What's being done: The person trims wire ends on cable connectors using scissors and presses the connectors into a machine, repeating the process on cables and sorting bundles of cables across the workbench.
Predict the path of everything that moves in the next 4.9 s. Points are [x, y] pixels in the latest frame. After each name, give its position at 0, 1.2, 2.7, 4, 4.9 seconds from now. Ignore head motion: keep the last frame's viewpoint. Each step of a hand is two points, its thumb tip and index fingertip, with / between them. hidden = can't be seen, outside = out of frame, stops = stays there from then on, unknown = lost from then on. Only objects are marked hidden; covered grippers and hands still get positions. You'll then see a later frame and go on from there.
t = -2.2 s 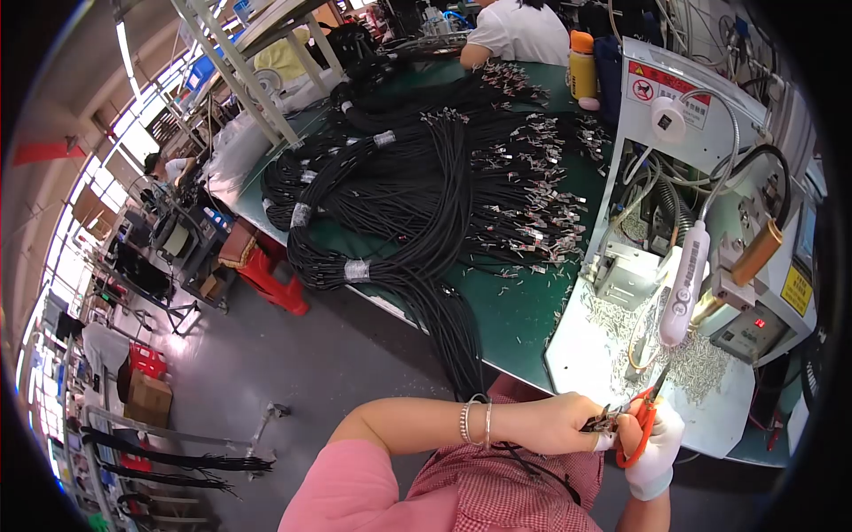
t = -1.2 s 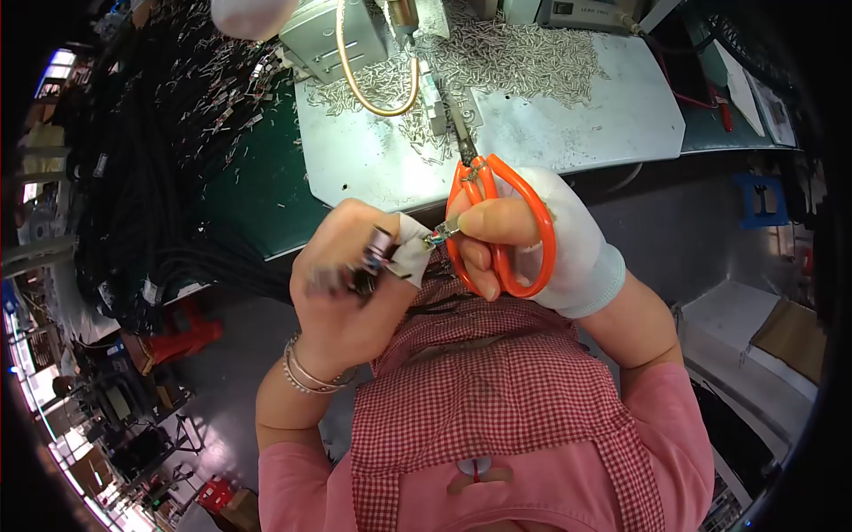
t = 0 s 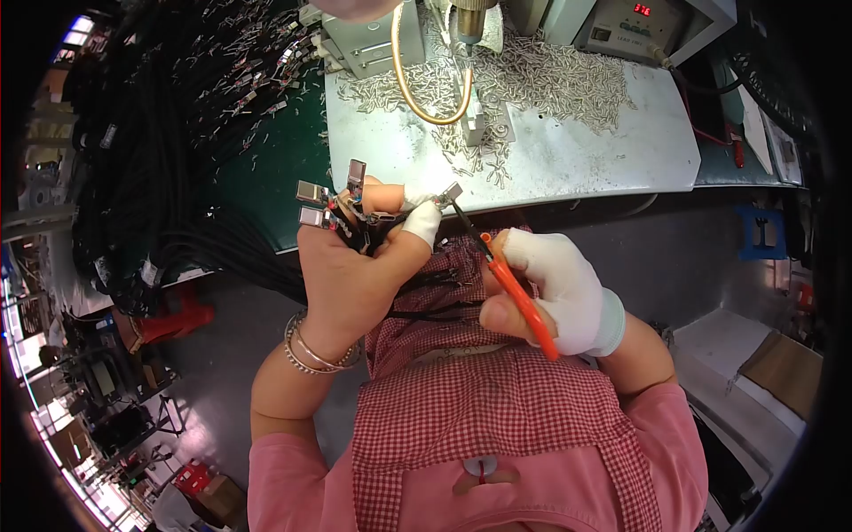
orange-handled scissors: [506, 277] [515, 83] [555, 138] [497, 228] [495, 272]
bunch of black cables with metal connectors: [354, 229] [373, 170] [342, 163] [376, 214] [369, 222]
left hand: [430, 217]/[415, 204] [435, 77]/[430, 73] [362, 103]/[396, 112] [430, 225]/[436, 225] [423, 220]/[408, 203]
right hand: [472, 324]/[510, 295] [485, 75]/[493, 106] [517, 157]/[528, 158] [468, 259]/[480, 244] [459, 307]/[485, 296]

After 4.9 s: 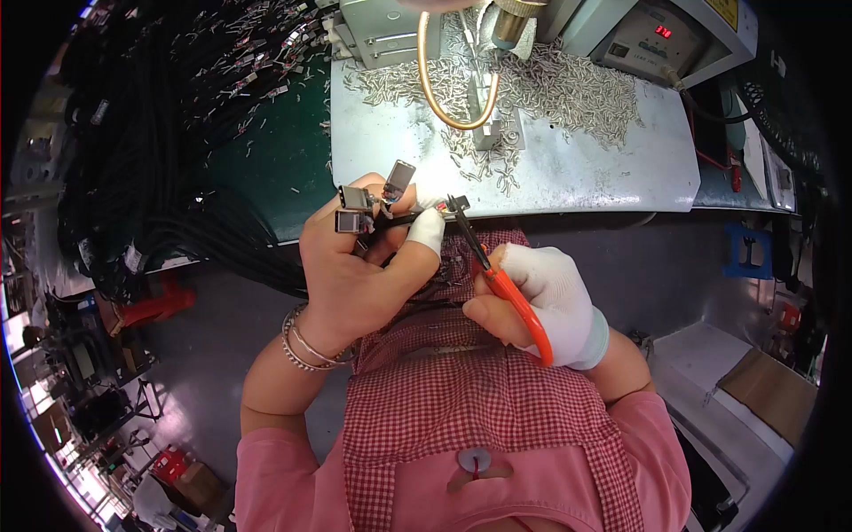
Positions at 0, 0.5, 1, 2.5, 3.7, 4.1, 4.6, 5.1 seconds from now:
orange-handled scissors: [501, 283] [494, 268] [575, 131] [535, 99] [415, 274] [535, 196] [508, 230] [514, 219]
bunch of black cables with metal connectors: [373, 223] [376, 194] [379, 168] [384, 188] [327, 240] [376, 235] [368, 266] [414, 290]
left hand: [430, 225]/[415, 206] [434, 206]/[420, 184] [436, 89]/[439, 102] [455, 100]/[457, 103] [366, 265]/[356, 233] [392, 262]/[423, 245] [391, 298]/[413, 305] [439, 261]/[453, 234]
right hand: [463, 318]/[488, 306] [455, 305]/[483, 296] [551, 137]/[561, 167] [502, 82]/[503, 109] [420, 302]/[442, 285] [478, 223]/[489, 207] [466, 267]/[469, 252] [484, 216]/[478, 255]

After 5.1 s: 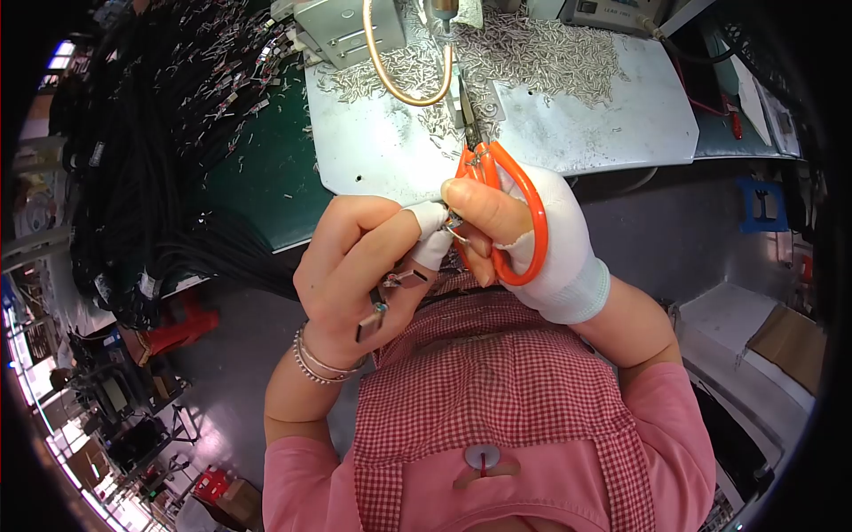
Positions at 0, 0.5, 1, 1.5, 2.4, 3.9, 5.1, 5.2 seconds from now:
orange-handled scissors: [490, 186] [480, 270] [484, 274] [506, 246] [495, 66] [556, 128] [489, 250] [484, 239]
bunch of black cables with metal connectors: [399, 273] [340, 243] [337, 241] [348, 213] [355, 181] [339, 194] [356, 201] [357, 204]
left hand: [425, 243]/[429, 211] [410, 224]/[403, 213] [405, 218]/[396, 202] [410, 199]/[404, 188] [413, 74]/[418, 85] [382, 177]/[420, 194] [415, 189]/[418, 179] [421, 192]/[422, 177]
right hand: [455, 187]/[461, 230] [448, 307]/[502, 272] [452, 314]/[488, 299] [473, 298]/[499, 293] [460, 56]/[475, 90] [501, 146]/[528, 148] [454, 295]/[498, 250] [449, 269]/[507, 237]

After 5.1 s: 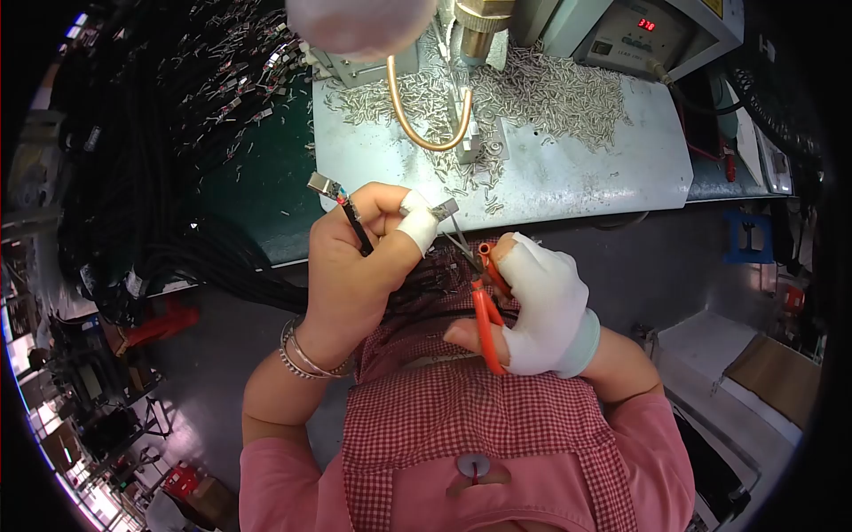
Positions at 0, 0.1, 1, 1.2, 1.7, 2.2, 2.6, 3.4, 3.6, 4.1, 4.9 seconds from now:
orange-handled scissors: [485, 290] [480, 279] [472, 284] [480, 280] [549, 146] [511, 110] [514, 110] [513, 119] [544, 223] [480, 297] [529, 269]
bunch of black cables with metal connectors: [361, 234] [361, 238] [358, 242] [361, 227] [369, 207] [354, 213] [343, 203] [369, 218] [343, 189] [333, 231] [343, 242]
left hand: [420, 228]/[423, 218] [425, 232]/[428, 217] [409, 227]/[406, 226] [417, 224]/[404, 223] [414, 106]/[418, 116] [424, 106]/[422, 111] [438, 123]/[432, 113] [436, 127]/[442, 123] [391, 196]/[406, 186] [387, 236]/[396, 225] [397, 249]/[399, 236]
right hand: [448, 331]/[493, 290] [444, 305]/[502, 278] [441, 317]/[483, 289] [440, 331]/[475, 302] [516, 156]/[531, 189] [481, 104]/[490, 133] [481, 103]/[492, 135] [489, 114]/[491, 139] [540, 231]/[533, 267] [470, 315]/[484, 336] [494, 305]/[509, 300]

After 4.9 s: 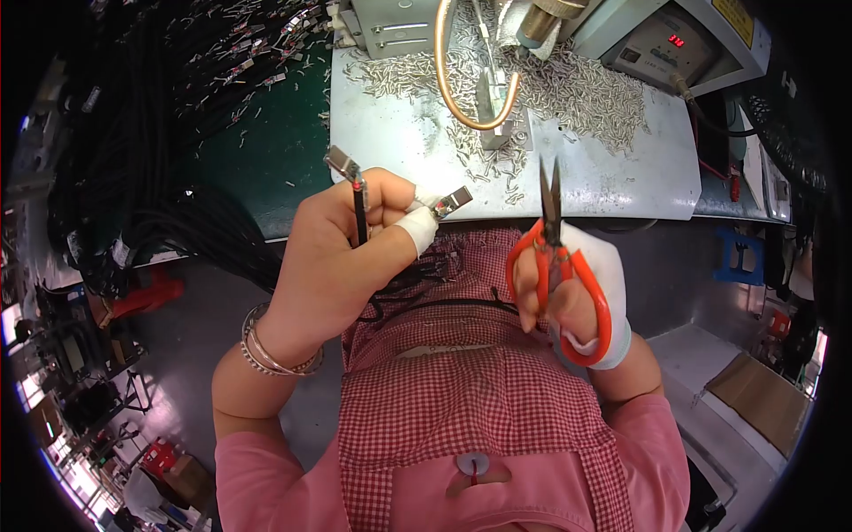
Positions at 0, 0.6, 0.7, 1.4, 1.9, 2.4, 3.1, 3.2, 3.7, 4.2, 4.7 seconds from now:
orange-handled scissors: [556, 263] [612, 206] [520, 201] [559, 206] [549, 209] [507, 289] [497, 285] [495, 280] [557, 251] [549, 98] [550, 100]
bunch of black cables with metal connectors: [361, 218] [394, 226] [437, 252] [457, 267] [419, 237] [394, 222] [391, 217] [389, 216] [386, 181] [395, 179] [380, 191]
left hand: [420, 230]/[421, 217] [426, 228]/[450, 226] [471, 269]/[480, 271] [439, 280]/[470, 253] [465, 242]/[470, 218] [445, 227]/[446, 209] [434, 218]/[425, 201] [433, 218]/[424, 200] [426, 188]/[427, 176] [476, 86]/[474, 101] [460, 100]/[458, 103]
right hand: [520, 297]/[530, 294] [551, 215]/[576, 171] [491, 237]/[499, 200] [527, 235]/[523, 257] [508, 215]/[503, 235] [482, 313]/[526, 296] [466, 324]/[503, 301] [464, 315]/[502, 292] [526, 288]/[542, 295] [519, 87]/[530, 121] [522, 90]/[530, 115]

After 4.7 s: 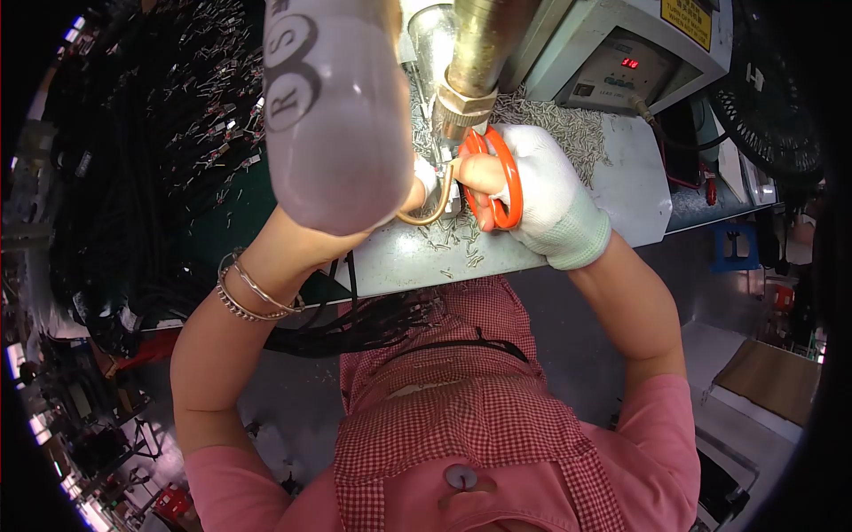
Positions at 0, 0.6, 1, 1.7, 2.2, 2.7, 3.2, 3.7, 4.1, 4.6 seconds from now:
orange-handled scissors: [490, 173] [495, 173] [498, 176] [553, 283] [346, 343] [418, 354] [491, 283] [462, 340] [460, 353] [452, 343]
bunch of black cables with metal connectors: [351, 269] [348, 274] [347, 272] [423, 294] [471, 277] stops
black cable with metal connector: hidden hidden hidden hidden hidden hidden [427, 316] [375, 302] [366, 298] [365, 293]
left hand: [409, 182]/[409, 184] [430, 187]/[427, 186] [434, 183]/[431, 178] [300, 260]/[288, 204] [309, 266]/[415, 267] [365, 290]/[432, 304] [424, 329]/[433, 307] [400, 303]/[398, 284] [388, 299]/[384, 283] [391, 291]/[388, 279]
right hand: [461, 169]/[473, 190] [467, 169]/[473, 193] [464, 170]/[471, 193] [514, 287]/[531, 289] [376, 352]/[372, 327] [421, 377]/[420, 359] [464, 307]/[461, 315] [435, 367]/[488, 346] [429, 386]/[465, 369] [419, 386]/[451, 360]

